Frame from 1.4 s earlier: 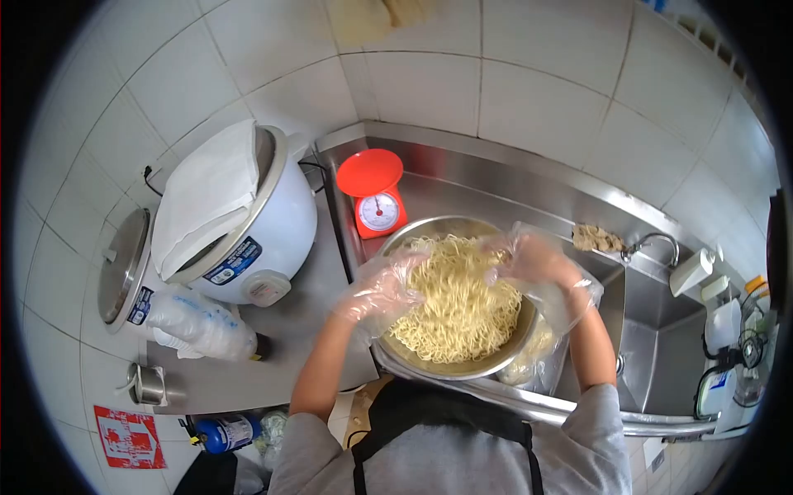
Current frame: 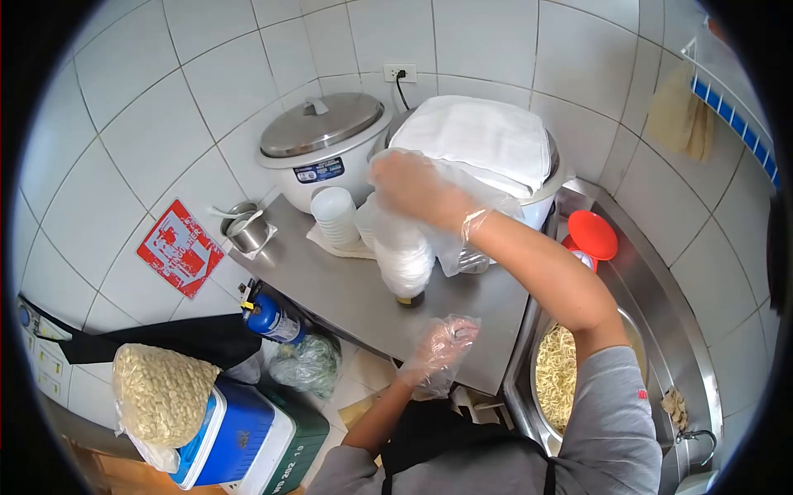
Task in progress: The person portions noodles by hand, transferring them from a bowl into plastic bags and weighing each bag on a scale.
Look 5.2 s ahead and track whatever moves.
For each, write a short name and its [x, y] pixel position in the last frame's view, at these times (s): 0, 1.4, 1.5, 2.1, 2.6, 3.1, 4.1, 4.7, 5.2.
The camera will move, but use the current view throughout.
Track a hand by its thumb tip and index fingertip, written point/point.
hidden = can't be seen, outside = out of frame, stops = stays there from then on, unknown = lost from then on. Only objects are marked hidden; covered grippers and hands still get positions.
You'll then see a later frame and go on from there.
clear plastic bag: [399, 217] [622, 306] [627, 327] [618, 314] [586, 335] [593, 306] [613, 288] [637, 279] [645, 327]
handful of yellow noodles: hidden hidden hidden [605, 384] [694, 339] [613, 368] [622, 368] [691, 310] [637, 349]
left hand: [466, 342]/[472, 324] [615, 307]/[610, 302] [620, 306]/[620, 308] [608, 304]/[613, 294] [563, 336]/[567, 315] [570, 312]/[571, 288] [588, 294]/[594, 272] [621, 294]/[626, 275] [612, 332]/[647, 318]
right hand: [384, 185]/[387, 178] [631, 317]/[646, 303] [637, 330]/[634, 323] [596, 387]/[610, 369] [703, 335]/[714, 321] [613, 371]/[618, 356] [608, 374]/[630, 351] [694, 329]/[702, 303] [655, 344]/[649, 328]

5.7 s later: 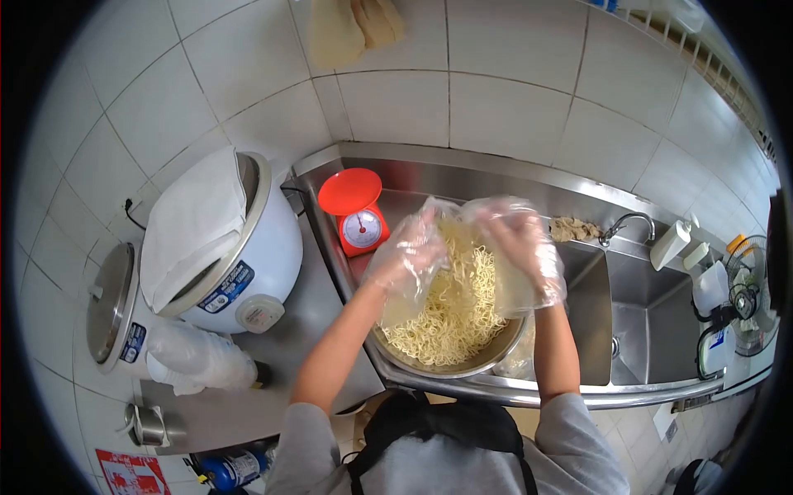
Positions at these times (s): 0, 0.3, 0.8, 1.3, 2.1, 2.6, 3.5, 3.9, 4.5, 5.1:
clear plastic bag: [441, 235] [421, 230] [268, 68] [413, 243] [410, 258] [413, 262] [415, 259] [413, 261] [410, 259] [336, 163]
handful of yellow noodles: [456, 247] [453, 228] [477, 88] [424, 202] [422, 261] [414, 264] [415, 272] [413, 273] [412, 271] [333, 170]
left hand: [437, 249]/[436, 207] [448, 174]/[424, 138] outside [396, 219]/[400, 205] [406, 249]/[412, 208] [404, 248]/[406, 212] [397, 251]/[399, 206] [394, 244]/[400, 216] [392, 237]/[398, 219] [336, 131]/[335, 132]
right hand: [468, 235]/[466, 222] [441, 259]/[440, 266] outside [450, 155]/[435, 122] [429, 286]/[430, 232] [428, 178]/[421, 152] [423, 222]/[427, 205] [411, 226]/[423, 206] [422, 227]/[428, 219] [445, 182]/[454, 191]

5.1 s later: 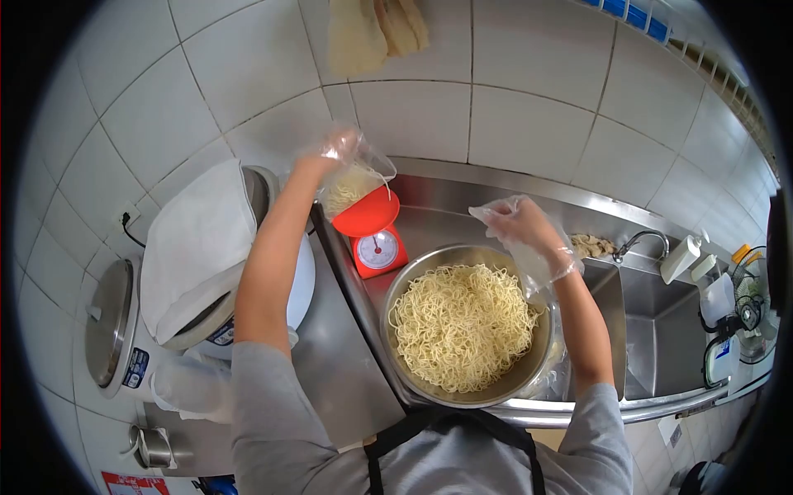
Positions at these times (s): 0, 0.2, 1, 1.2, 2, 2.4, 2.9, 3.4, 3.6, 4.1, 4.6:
clear plastic bag: [356, 183] [369, 193] [384, 202] [385, 202] [370, 194] [373, 195] [375, 211] [382, 213] [381, 212] [365, 201] [364, 203]
handful of yellow noodles: [352, 191] [369, 197] [386, 203] [386, 205] [370, 200] [372, 198] [375, 214] [381, 213] [379, 212] [366, 204] [364, 203]
left hand: [356, 148]/[354, 149] [352, 181]/[351, 181] [367, 217]/[382, 197] [375, 220]/[378, 207] [346, 139]/[346, 138] [355, 184]/[365, 173] [368, 213]/[371, 206] [371, 221]/[377, 210] [370, 224]/[372, 212] [353, 204]/[353, 202] [353, 214]/[358, 213]
right hand: [482, 213]/[488, 219] [492, 221]/[494, 227] [461, 256]/[461, 253] [445, 251]/[450, 245] [393, 149]/[398, 147] [400, 219]/[390, 198] [407, 223]/[425, 235] [443, 228]/[453, 229] [432, 225]/[444, 230] [387, 197]/[396, 194] [393, 215]/[401, 214]

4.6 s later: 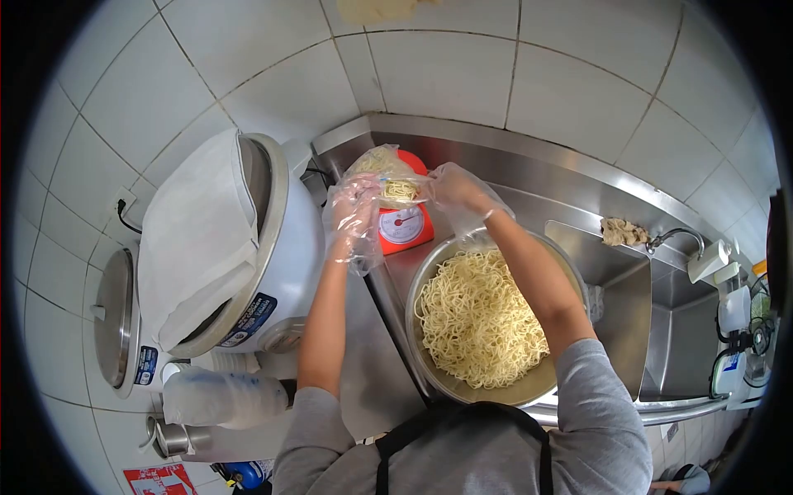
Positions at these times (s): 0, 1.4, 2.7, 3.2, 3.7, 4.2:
red kitchen scale: [399, 210] [434, 199] [406, 195] [354, 389] [350, 385] [356, 392]
clear plastic bag: [388, 177] [324, 370] stops
handful of yellow noodles: [389, 178] [319, 370] stops
left hand: [374, 190]/[381, 187] [407, 204]/[411, 209] [368, 188]/[378, 190] [315, 422]/[313, 400] [332, 402]/[323, 388] outside
right hand: [422, 189]/[430, 187] [452, 170]/[440, 162] [437, 153]/[415, 144] [371, 344]/[354, 356] [374, 369]/[356, 358] [458, 332]/[452, 306]

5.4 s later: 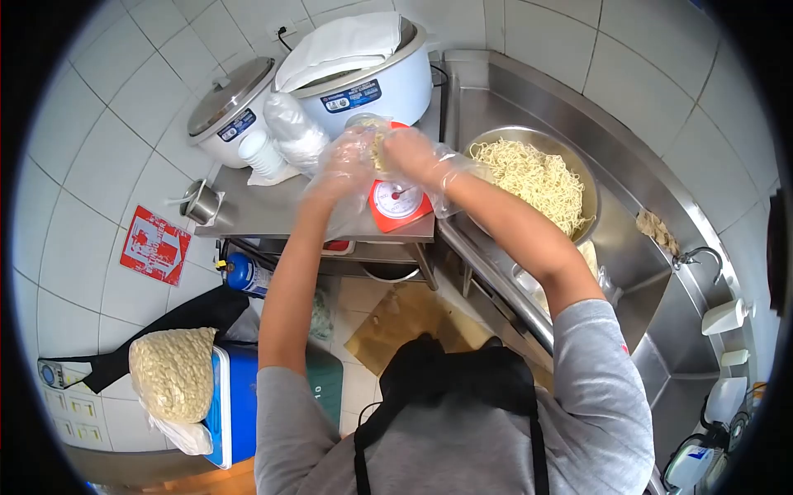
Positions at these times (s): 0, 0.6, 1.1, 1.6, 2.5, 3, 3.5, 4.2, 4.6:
clear plastic bag: [375, 142] [363, 117] [368, 121] [373, 124] [399, 135] [406, 144] [399, 144] [377, 134] [446, 67]
handful of yellow noodles: [377, 146] [363, 121] [366, 129] [369, 136] [399, 143] [406, 153] [392, 149] [376, 140] [448, 74]
left hand: [367, 156]/[370, 129] [329, 75]/[330, 57] unknown
right hand: [395, 146]/[395, 142] [345, 15]/[354, 17] unknown

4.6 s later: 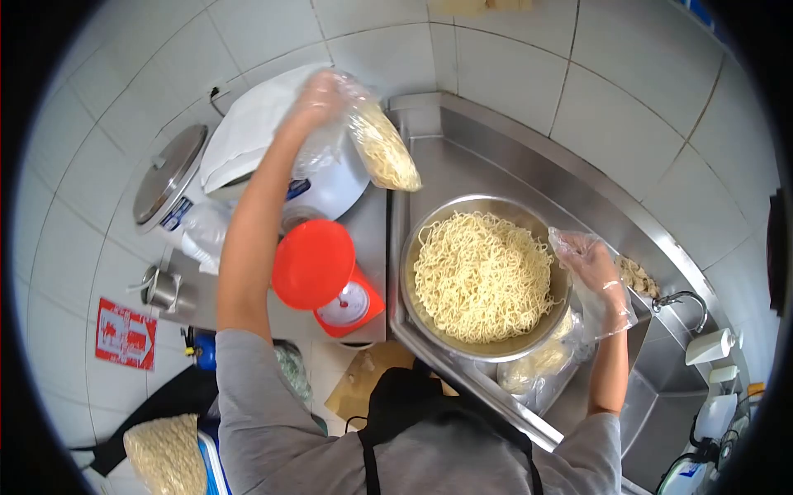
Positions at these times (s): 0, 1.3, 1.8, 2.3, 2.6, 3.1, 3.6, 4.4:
clear plastic bag: [382, 142] [406, 136] stops
clear plastic bag: hidden hidden [197, 228] [185, 216] [161, 180] [378, 154] [479, 231] [426, 186]
handful of yellow noodles: [385, 151] [407, 142] stops
left hand: [363, 93]/[351, 88] [391, 126]/[399, 112] [184, 222]/[174, 210] [154, 199]/[151, 198] [117, 147]/[116, 137] [335, 190]/[296, 154] [453, 243]/[456, 233] [413, 178]/[427, 169]
right hand: [561, 251]/[559, 240] [518, 260]/[519, 239] [502, 252]/[509, 235] [513, 247]/[517, 232] [385, 228]/[391, 181] [397, 182]/[400, 156] [506, 246]/[507, 232] [538, 176]/[546, 148]

